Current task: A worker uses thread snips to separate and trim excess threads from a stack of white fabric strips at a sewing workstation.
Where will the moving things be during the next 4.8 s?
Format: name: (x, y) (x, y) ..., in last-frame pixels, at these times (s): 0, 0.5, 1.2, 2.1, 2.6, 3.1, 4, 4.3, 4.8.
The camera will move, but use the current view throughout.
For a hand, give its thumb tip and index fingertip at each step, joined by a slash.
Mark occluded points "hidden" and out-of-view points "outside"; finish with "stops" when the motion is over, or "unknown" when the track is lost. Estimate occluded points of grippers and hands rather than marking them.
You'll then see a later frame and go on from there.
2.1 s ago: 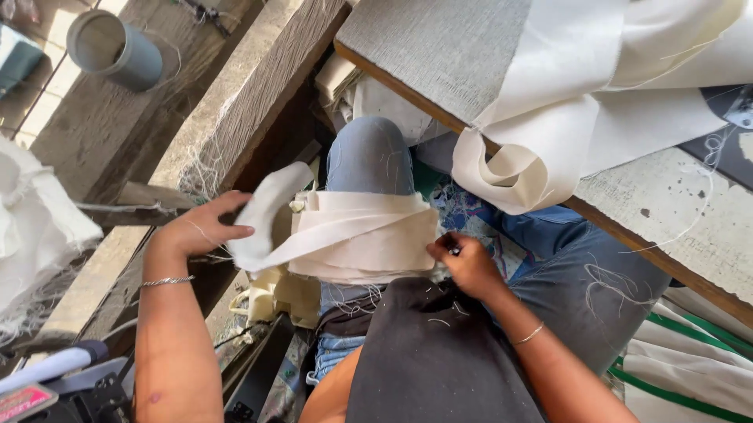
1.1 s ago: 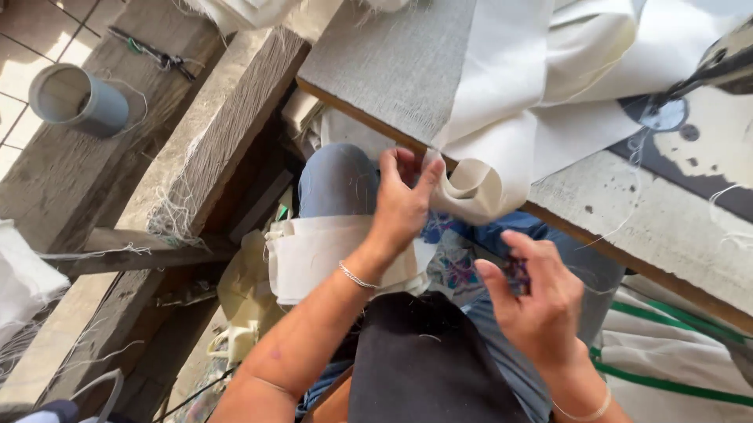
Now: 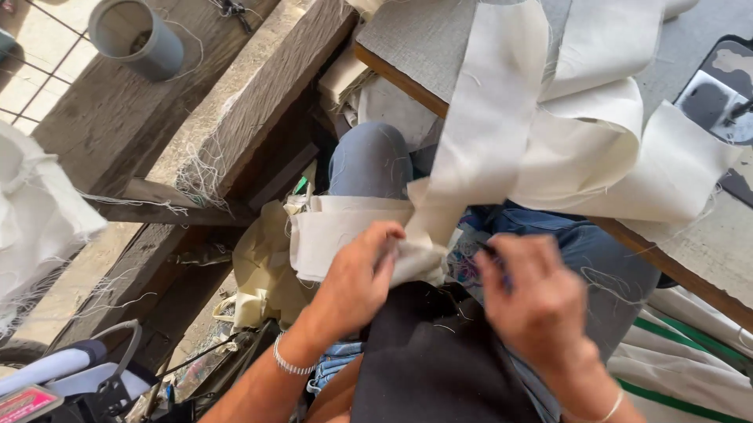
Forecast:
black thread snips: (494, 258) (487, 225) hidden (458, 186) (467, 239) hidden hidden hidden (421, 254)
white fabric strip: (424, 241) (415, 264) (405, 251) (395, 245) (301, 273) (258, 256) (249, 238) (245, 230) (261, 250)
white fabric strip: hidden hidden hidden hidden hidden hidden hidden (561, 270) (580, 237)
left hand: (395, 254)/(403, 239) (391, 343)/(394, 340) (343, 314)/(338, 317) (347, 332)/(343, 323) (121, 340)/(149, 338) (145, 229)/(104, 228) unknown
right hand: (478, 252)/(492, 241) (491, 230)/(491, 225) (559, 336)/(523, 299) (486, 204)/(478, 188) (444, 229)/(452, 206) (539, 187)/(538, 159) (576, 168)/(578, 173) (499, 319)/(495, 311) (429, 244)/(424, 236)

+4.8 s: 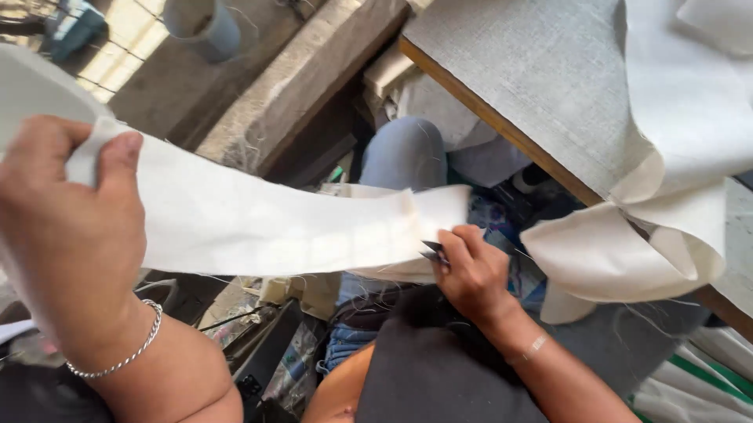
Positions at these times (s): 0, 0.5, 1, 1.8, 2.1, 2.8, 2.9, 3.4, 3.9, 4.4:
black thread snips: (434, 251) (486, 263) (509, 316) (484, 296) (480, 292) (568, 266) (543, 248) (497, 248) (418, 327) (446, 342)
white fabric strip: (277, 229) (340, 226) stops
white fabric strip: (612, 253) (612, 253) (626, 261) (461, 317) (461, 321) (409, 274) (407, 274) (409, 282) (344, 313) (363, 325)
left hand: (125, 138)/(96, 149) (314, 205)/(291, 177) (609, 236)/(602, 187) (458, 304)/(496, 257) (463, 305)/(508, 260) (400, 274)/(426, 248) (426, 304)/(447, 266) (418, 299)/(435, 276) (336, 281)/(350, 269) (354, 264)/(370, 258)
right hand: (443, 243)/(440, 233) (489, 269)/(493, 266) (500, 320)/(506, 303) (499, 299)/(499, 293) (497, 298)/(495, 290) (562, 275)/(582, 262) (550, 256)/(562, 244) (511, 257)/(510, 248) (430, 338)/(437, 313) (449, 347)/(452, 326)

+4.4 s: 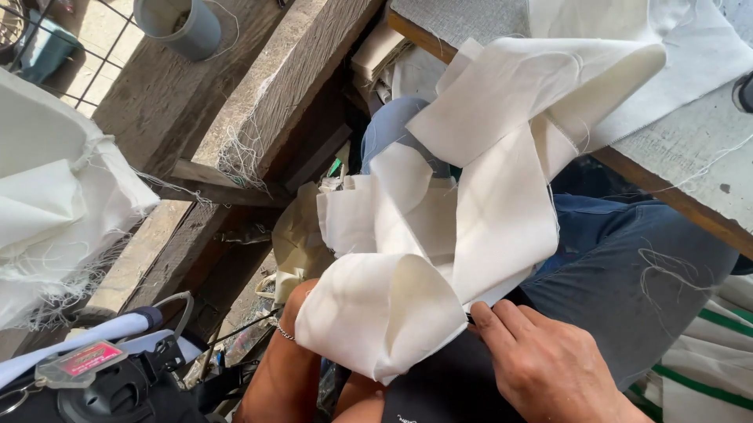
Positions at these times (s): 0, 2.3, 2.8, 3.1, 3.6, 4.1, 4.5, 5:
black thread snips: (472, 318) hidden hidden hidden (593, 222) (584, 178) hidden hidden
white fabric strip: (382, 311) (581, 203) (598, 213) (603, 187) (444, 234) (432, 207) (426, 200) (402, 205)
left hand: (367, 251)/(381, 244) (405, 246)/(419, 201) (425, 284)/(433, 220) (373, 213)/(374, 193) (293, 217)/(291, 218) (283, 249)/(284, 240) (298, 225)/(305, 230) (274, 185)/(277, 184)
right hand: (475, 324)/(476, 302) outside unknown

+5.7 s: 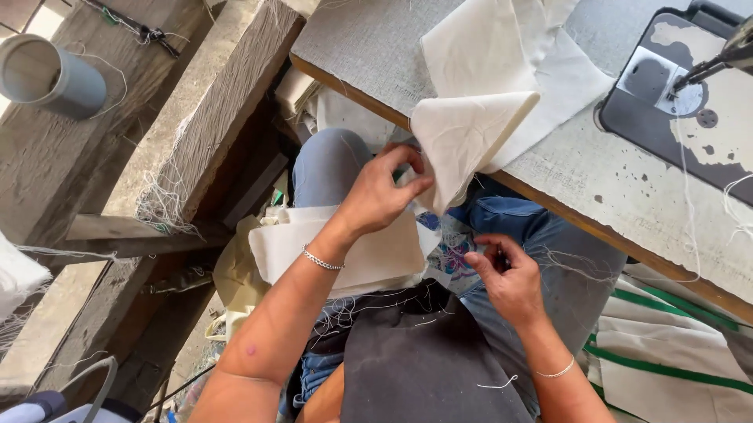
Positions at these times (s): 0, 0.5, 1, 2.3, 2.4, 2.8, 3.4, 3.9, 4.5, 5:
black thread snips: (499, 258) (561, 289) (638, 327) (447, 279) (442, 274) (434, 289) (506, 308) (452, 313) (467, 283) (588, 289)
white fabric strip: (459, 147) (525, 161) (462, 242) (405, 308) (410, 311) (409, 332) (399, 323) (428, 297) (420, 273) (315, 273)
left hand: (435, 180)/(421, 170) (426, 178)/(414, 163) (413, 236)/(442, 206) (400, 323)/(392, 291) (403, 331)/(401, 305) (399, 354)/(410, 341) (376, 307)/(387, 279) (403, 255)/(420, 236) (396, 258)/(408, 228) (115, 242)/(143, 203)
right hand: (469, 253)/(479, 242) (579, 276)/(563, 294) (594, 302)/(631, 293) (452, 281)/(460, 274) (455, 277)/(457, 272) (445, 290)/(447, 283) (487, 312)/(499, 290) (457, 311)/(460, 298) (468, 292)/(456, 290) (560, 281)/(580, 272)

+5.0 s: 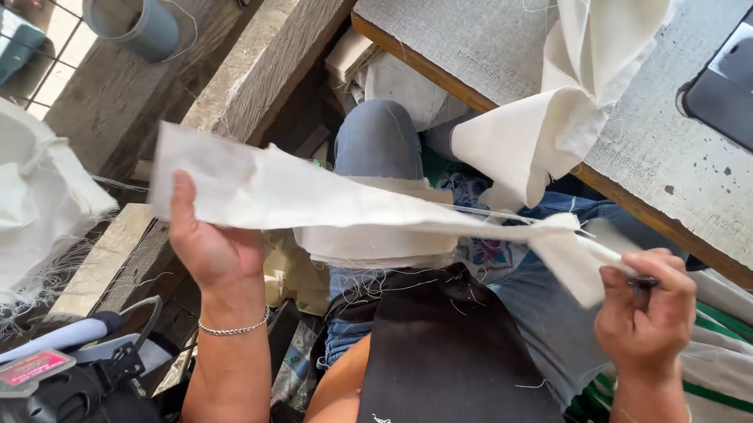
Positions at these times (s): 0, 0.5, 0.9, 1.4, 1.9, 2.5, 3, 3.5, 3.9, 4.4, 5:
black thread snips: (641, 281) (586, 262) (555, 252) (592, 278) (453, 317) (503, 310) (469, 272) (458, 260) (460, 262) (464, 269) (487, 286)
white fabric strip: (376, 206) (378, 218) (350, 216) stops
white fabric strip: (524, 141) (524, 141) (524, 141) (535, 146) (436, 264) (412, 287) (421, 252) (432, 247) (439, 248) (451, 244) (431, 246)
left hand: (179, 174)/(203, 143) (288, 253)/(266, 265) (527, 190)/(502, 162) (495, 227)/(496, 230) (404, 358)/(399, 355) (332, 325)/(371, 320) (385, 245)/(391, 231) (403, 244)/(410, 232) (413, 244)/(427, 229) (433, 255)/(447, 242) (401, 231)/(410, 217)
right hand: (610, 270)/(635, 262) (485, 255)/(476, 246) (534, 235)/(537, 236) (569, 272)/(585, 269) (466, 319)/(466, 315) (483, 322)/(499, 300) (460, 286)/(468, 254) (456, 274)/(458, 249) (451, 276)/(458, 253) (458, 276)/(461, 264) (476, 301)/(474, 280)

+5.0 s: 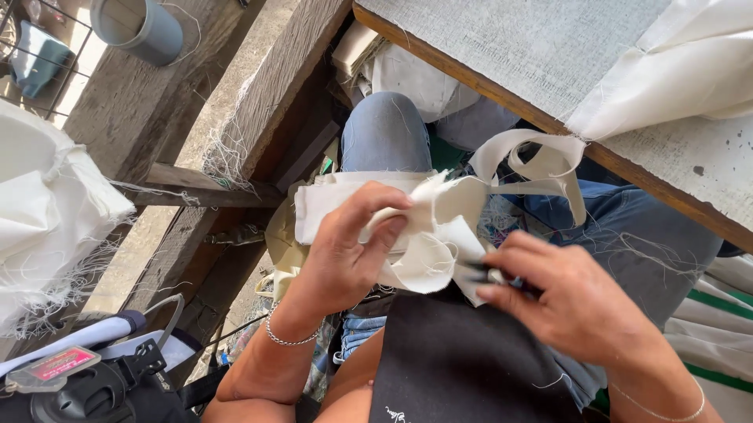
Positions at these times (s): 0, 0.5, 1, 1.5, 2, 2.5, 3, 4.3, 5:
black thread snips: (492, 275) (460, 259) (505, 304) (489, 225) (616, 259) hidden hidden (562, 307) (467, 376)
white fabric strip: (429, 235) (442, 238) (411, 275) (341, 222) (448, 205) (517, 169) (452, 215) (354, 207) (354, 207)
white fabric strip: (535, 162) (535, 162) (535, 162) (535, 162) (535, 162) (535, 162) (535, 162) (538, 173) (344, 348)
left hand: (399, 221)/(407, 206) (433, 233)/(448, 224) (365, 193)/(368, 188) (236, 224)/(148, 182) (207, 172)/(204, 167) (338, 210)/(343, 186) (241, 218)/(241, 178) (550, 188)/(532, 203) outside
right hand: (480, 291)/(478, 269) (459, 273)/(453, 259) (497, 327)/(468, 305) (480, 221)/(477, 218) (604, 231)/(604, 253) unknown

